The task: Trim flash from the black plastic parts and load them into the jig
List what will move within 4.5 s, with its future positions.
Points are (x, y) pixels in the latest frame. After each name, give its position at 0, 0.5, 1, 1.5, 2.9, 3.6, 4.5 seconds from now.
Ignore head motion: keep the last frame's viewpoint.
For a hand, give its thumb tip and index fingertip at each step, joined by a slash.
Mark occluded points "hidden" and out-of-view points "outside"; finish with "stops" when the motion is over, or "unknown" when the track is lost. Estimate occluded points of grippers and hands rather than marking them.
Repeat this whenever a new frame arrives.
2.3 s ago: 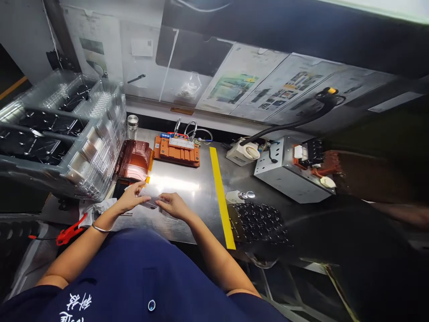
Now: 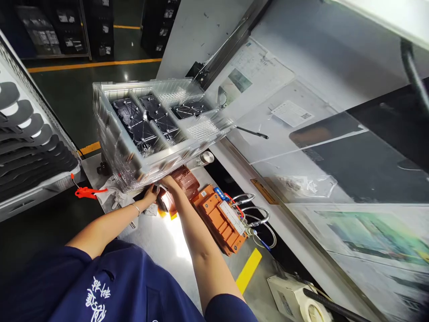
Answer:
white paper label: hidden (157, 194) (164, 221) (54, 248) (104, 244) outside outside
left hand: (160, 189)/(158, 185) (151, 181)/(153, 182) (156, 195)/(156, 199) (54, 236)/(60, 236) (104, 235)/(100, 236) outside unknown

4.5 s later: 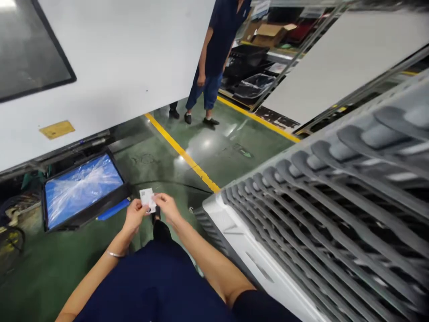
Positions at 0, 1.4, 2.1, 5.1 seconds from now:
white paper label: (147, 199) (110, 182) hidden hidden
left hand: (150, 207)/(144, 206) (113, 183)/(113, 184) (55, 225)/(61, 224) (59, 203)/(67, 205)
right hand: (151, 197)/(153, 202) (115, 183)/(116, 185) (56, 196)/(63, 196) (61, 184)/(68, 185)

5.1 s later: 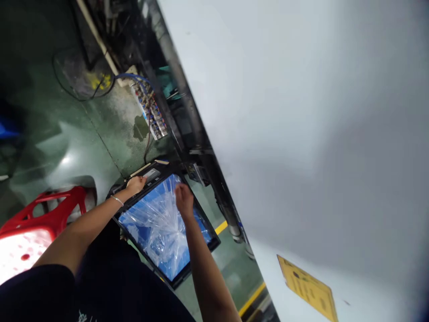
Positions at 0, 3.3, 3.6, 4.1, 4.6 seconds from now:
black crate with blue plastic-wrapped contents: (164, 225) outside outside outside outside
left hand: (148, 178)/(145, 185) outside outside outside outside
right hand: (179, 188)/(175, 188) outside outside outside unknown

